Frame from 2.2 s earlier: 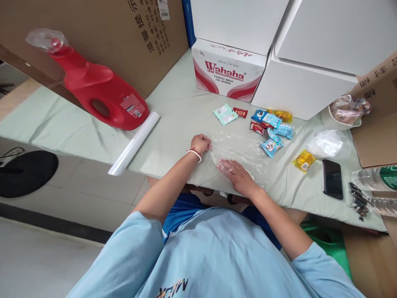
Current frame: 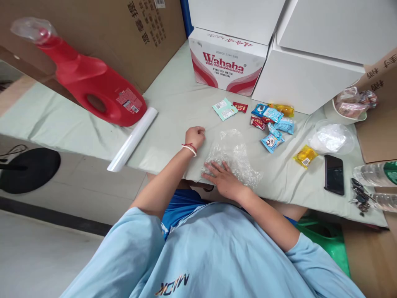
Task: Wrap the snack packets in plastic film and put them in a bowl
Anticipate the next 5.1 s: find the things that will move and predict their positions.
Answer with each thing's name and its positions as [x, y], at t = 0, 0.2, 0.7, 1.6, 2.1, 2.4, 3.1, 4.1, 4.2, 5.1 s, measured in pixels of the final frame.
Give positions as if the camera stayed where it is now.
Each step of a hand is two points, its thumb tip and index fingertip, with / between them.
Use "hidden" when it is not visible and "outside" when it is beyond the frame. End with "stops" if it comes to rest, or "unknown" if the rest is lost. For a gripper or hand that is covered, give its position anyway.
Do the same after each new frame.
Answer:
red and cream snack packet: [266, 120] [266, 120] [266, 120] [266, 120] [266, 120] [266, 120] [266, 120] [267, 120] [269, 120] [271, 107]
left hand: [203, 133]/[207, 132] [217, 139]/[213, 139] [196, 139]/[198, 139] [225, 146]/[224, 136] [216, 145]/[216, 133] stops
right hand: [217, 181]/[202, 175] [217, 179]/[202, 174] [226, 173]/[208, 171] [222, 191]/[208, 188] [243, 160]/[245, 148] [256, 164]/[252, 157] [274, 144]/[278, 138] [266, 124]/[264, 113] [268, 128]/[266, 114] [273, 100]/[278, 101]

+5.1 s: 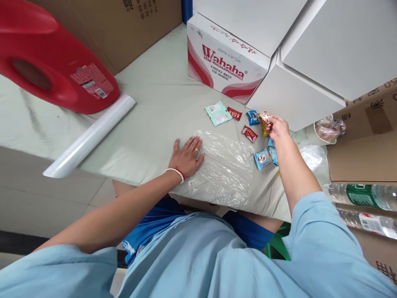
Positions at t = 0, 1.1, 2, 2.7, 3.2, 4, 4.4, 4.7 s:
clear plastic film sheet: [222, 168] [222, 168] [222, 168] [222, 168] [222, 168] [222, 168] [216, 172] [218, 156]
dark blue snack packet: [252, 117] hidden [216, 161] [214, 166] [213, 165] [215, 162] stops
red and cream snack packet: [264, 121] hidden [222, 161] [220, 165] [221, 164] [225, 163] stops
left hand: [203, 154]/[204, 140] [203, 154]/[204, 140] [203, 154]/[203, 140] [203, 154]/[203, 140] [203, 154]/[204, 140] [190, 160]/[199, 147] [174, 195]/[188, 186] [184, 168]/[185, 170]

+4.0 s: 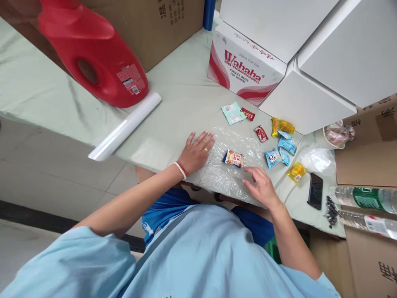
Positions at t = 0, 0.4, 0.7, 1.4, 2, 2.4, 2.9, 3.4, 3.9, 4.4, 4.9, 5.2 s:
clear plastic film sheet: [228, 166] [227, 168] [230, 153] [239, 161] [241, 158] [230, 153] [231, 149] stops
left hand: [208, 153]/[217, 143] [193, 184]/[204, 177] [204, 159]/[203, 162] [213, 160]/[219, 157] [236, 162]/[235, 161] [206, 148]/[208, 147] [217, 158]/[217, 147] [214, 150]/[212, 154] [213, 149]/[212, 153] stops
right hand: [242, 180]/[241, 168] [249, 196]/[242, 195] [259, 171]/[256, 172] [254, 156]/[253, 157] [252, 156]/[252, 158] [252, 155]/[252, 158] [253, 156]/[252, 157] [242, 166]/[240, 152] [239, 163]/[237, 153] [234, 162]/[233, 152] [237, 157]/[236, 158] [239, 159]/[239, 153]

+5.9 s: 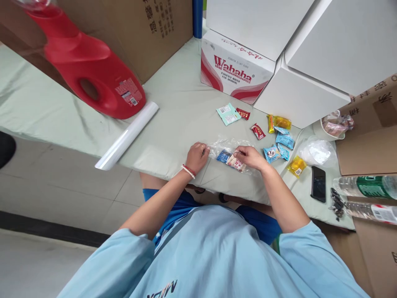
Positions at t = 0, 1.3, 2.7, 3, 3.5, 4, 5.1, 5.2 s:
red and cream snack packet: [235, 162] [231, 163] [227, 163] stops
left hand: [209, 147]/[207, 154] [204, 144]/[205, 151] [200, 142]/[199, 144] [191, 158]/[191, 154] [222, 172]/[228, 164] stops
right hand: [234, 154]/[235, 158] [237, 163]/[238, 158] [230, 161]/[225, 157] [228, 162]/[224, 158] [228, 162]/[224, 158] [231, 156]/[230, 157] [229, 162]/[233, 164] [229, 162]/[231, 161]

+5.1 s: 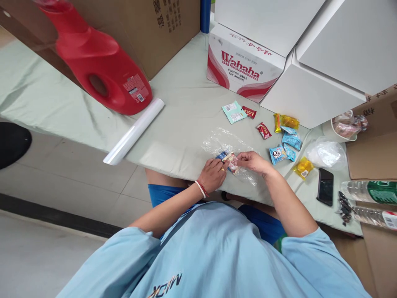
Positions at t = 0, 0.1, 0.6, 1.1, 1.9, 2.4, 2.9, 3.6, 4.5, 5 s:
clear plastic film sheet: [230, 156] [229, 156] [230, 156] [230, 156] [230, 155] [233, 155] [233, 156] [221, 148] [229, 159] [235, 167]
left hand: [226, 171]/[230, 161] [226, 171]/[230, 161] [226, 172]/[229, 162] [225, 172]/[229, 162] [230, 170]/[235, 162] [235, 168]/[237, 164] [235, 166]/[236, 161] [223, 162]/[227, 164] [228, 162]/[232, 164] [231, 169]/[238, 167]
right hand: [233, 161]/[237, 163] [233, 162]/[236, 161] [237, 156]/[241, 149] [232, 158]/[234, 159] [241, 159]/[242, 156] [247, 150]/[248, 146] [239, 149]/[241, 149] [229, 169]/[221, 155] [228, 171]/[218, 167] unknown

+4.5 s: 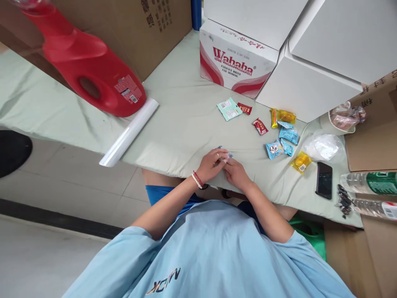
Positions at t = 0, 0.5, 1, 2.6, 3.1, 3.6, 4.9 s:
clear plastic film sheet: [225, 156] [231, 164] [229, 160] [350, 150] [365, 105] [351, 114] [351, 114]
dark blue snack packet: [225, 153] [223, 151] [222, 153] [352, 150] [368, 105] [353, 114] [353, 114]
red and cream snack packet: hidden [232, 161] [232, 163] [341, 150] [356, 105] [343, 114] [343, 114]
left hand: [224, 159]/[228, 161] [227, 166]/[235, 163] [228, 168]/[234, 164] [204, 159]/[205, 157] [206, 163]/[215, 146] [203, 164]/[213, 149] [202, 162]/[205, 161]

